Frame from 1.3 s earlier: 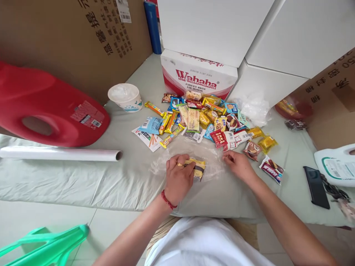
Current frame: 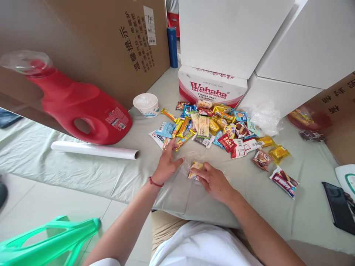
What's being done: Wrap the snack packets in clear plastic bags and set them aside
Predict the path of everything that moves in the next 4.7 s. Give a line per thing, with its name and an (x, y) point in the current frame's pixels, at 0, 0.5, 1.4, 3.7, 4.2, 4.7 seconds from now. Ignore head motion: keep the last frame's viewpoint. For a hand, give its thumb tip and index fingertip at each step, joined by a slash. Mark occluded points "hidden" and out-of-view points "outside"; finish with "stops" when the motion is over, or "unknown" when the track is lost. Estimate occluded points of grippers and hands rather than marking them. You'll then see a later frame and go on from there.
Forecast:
yellow snack packet in clear plastic wrap: (195, 170) (194, 171) (194, 171) hidden (311, 129) (311, 129)
left hand: (184, 159)/(179, 140) (187, 159)/(187, 157) (183, 171)/(177, 172) unknown
right hand: (199, 178)/(190, 170) (201, 179)/(190, 173) (198, 189)/(190, 180) unknown

